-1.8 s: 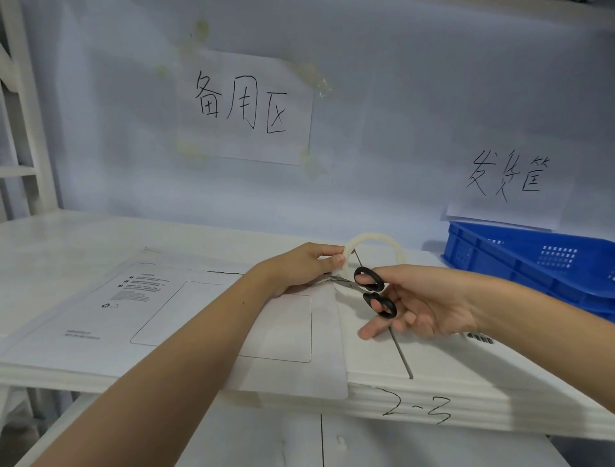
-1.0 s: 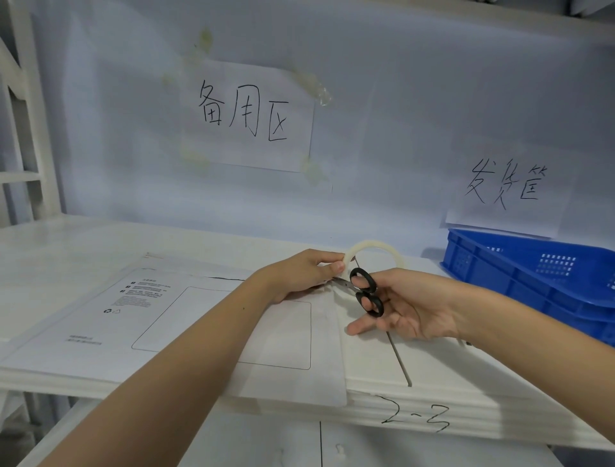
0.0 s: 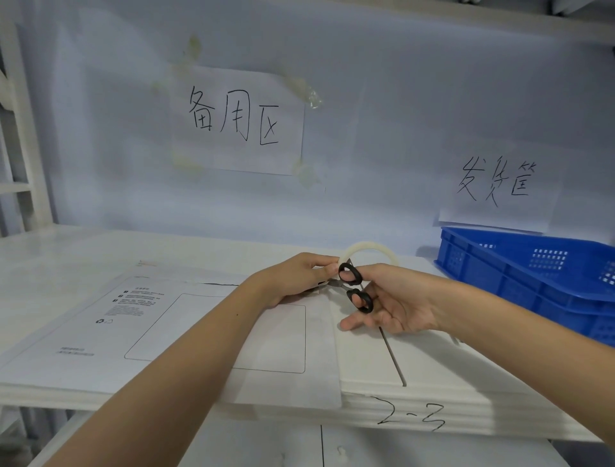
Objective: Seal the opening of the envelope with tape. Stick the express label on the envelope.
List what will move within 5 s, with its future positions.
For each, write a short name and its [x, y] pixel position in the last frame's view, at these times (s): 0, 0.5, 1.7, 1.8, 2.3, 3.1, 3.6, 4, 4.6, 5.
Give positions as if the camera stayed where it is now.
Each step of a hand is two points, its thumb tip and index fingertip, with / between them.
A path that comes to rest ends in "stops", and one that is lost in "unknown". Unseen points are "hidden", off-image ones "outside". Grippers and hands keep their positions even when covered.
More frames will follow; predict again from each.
black-handled scissors: [352, 287] [351, 290] [409, 283] [411, 283] [423, 286] stops
roll of tape: [368, 262] [370, 263] [356, 276] [373, 273] stops
barcode express label: [473, 333] [473, 333] [473, 333] [473, 333] [473, 333] [473, 333] [473, 333] [472, 330] [349, 288] [320, 298]
left hand: [341, 266]/[352, 270] [340, 265]/[353, 268] [325, 256]/[316, 278] [310, 246]/[314, 266] [284, 273]/[285, 267] [175, 299]/[169, 281] [228, 296]/[201, 295] [276, 279]/[255, 278] [339, 279]/[338, 248] [288, 272]/[286, 280]
right hand: [338, 283]/[360, 305] [337, 287]/[357, 304] [410, 259]/[417, 263] [386, 252]/[391, 262] [299, 292]/[306, 307] [329, 296]/[357, 323] [469, 290]/[463, 295] [477, 311]/[453, 299] [365, 261]/[349, 247] [335, 264]/[316, 262]

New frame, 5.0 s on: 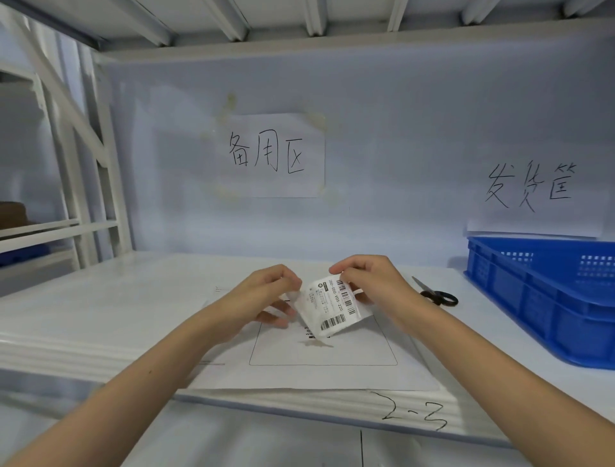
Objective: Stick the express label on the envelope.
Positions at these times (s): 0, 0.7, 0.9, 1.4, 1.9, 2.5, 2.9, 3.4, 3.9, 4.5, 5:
barcode express label: [329, 305] [319, 298] [319, 298] [341, 282] [348, 307] [334, 300] [311, 279] [295, 315] [288, 319] [291, 325] [291, 326]
translucent label backing sheet: hidden hidden hidden hidden hidden hidden hidden [324, 308] [321, 312] [337, 313] [426, 310]
left hand: [302, 284]/[301, 291] [292, 302]/[300, 299] [299, 302]/[307, 292] [339, 283]/[354, 285] [338, 299]/[353, 301] [327, 283]/[331, 286] [301, 295]/[310, 303] [282, 323]/[290, 330] [267, 326]/[276, 333] [253, 336]/[264, 340] [269, 331]/[266, 338]
right hand: [345, 276]/[327, 274] [337, 294]/[324, 271] [331, 288]/[321, 269] [339, 287]/[333, 255] [353, 285]/[352, 268] [337, 311]/[323, 297] [354, 296]/[343, 298] [351, 315]/[339, 322] [341, 316]/[338, 322] [365, 313]/[366, 317] [455, 329]/[444, 312]

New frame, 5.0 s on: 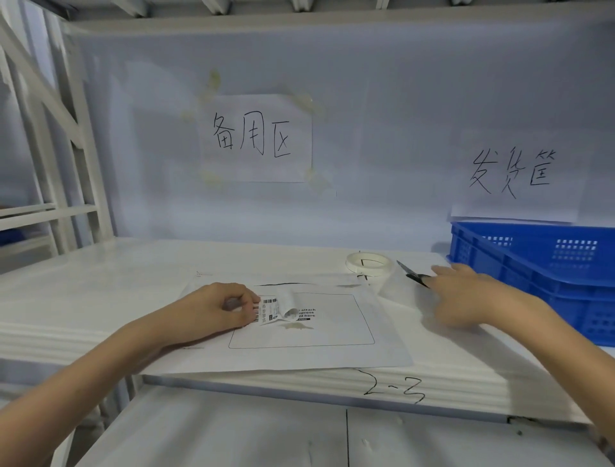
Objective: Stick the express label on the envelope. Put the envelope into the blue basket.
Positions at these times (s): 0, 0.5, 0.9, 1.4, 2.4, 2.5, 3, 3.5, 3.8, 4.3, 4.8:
white and orange express envelope: [279, 325] [279, 325] [279, 325] [279, 325] [279, 325] [279, 325] [256, 281] [282, 175] [313, 233] [407, 223] [552, 227]
translucent label backing sheet: [408, 291] [422, 297] stops
left hand: [254, 314]/[252, 320] [252, 317]/[261, 293] [249, 319]/[262, 295] [245, 316]/[246, 309] [233, 343]/[258, 320] [232, 349]/[254, 325] [211, 298]/[237, 289] [252, 234]/[274, 235] [224, 226]/[237, 220] [319, 279]/[306, 266] [464, 244]/[466, 242]
right hand: [435, 309]/[426, 294] [268, 314]/[279, 314] [314, 303]/[306, 301] [321, 303]/[341, 319] [317, 313]/[314, 293] [320, 310]/[314, 293] [404, 255]/[391, 246] [360, 266]/[352, 271] [418, 258]/[411, 236] [533, 197]/[534, 167] outside

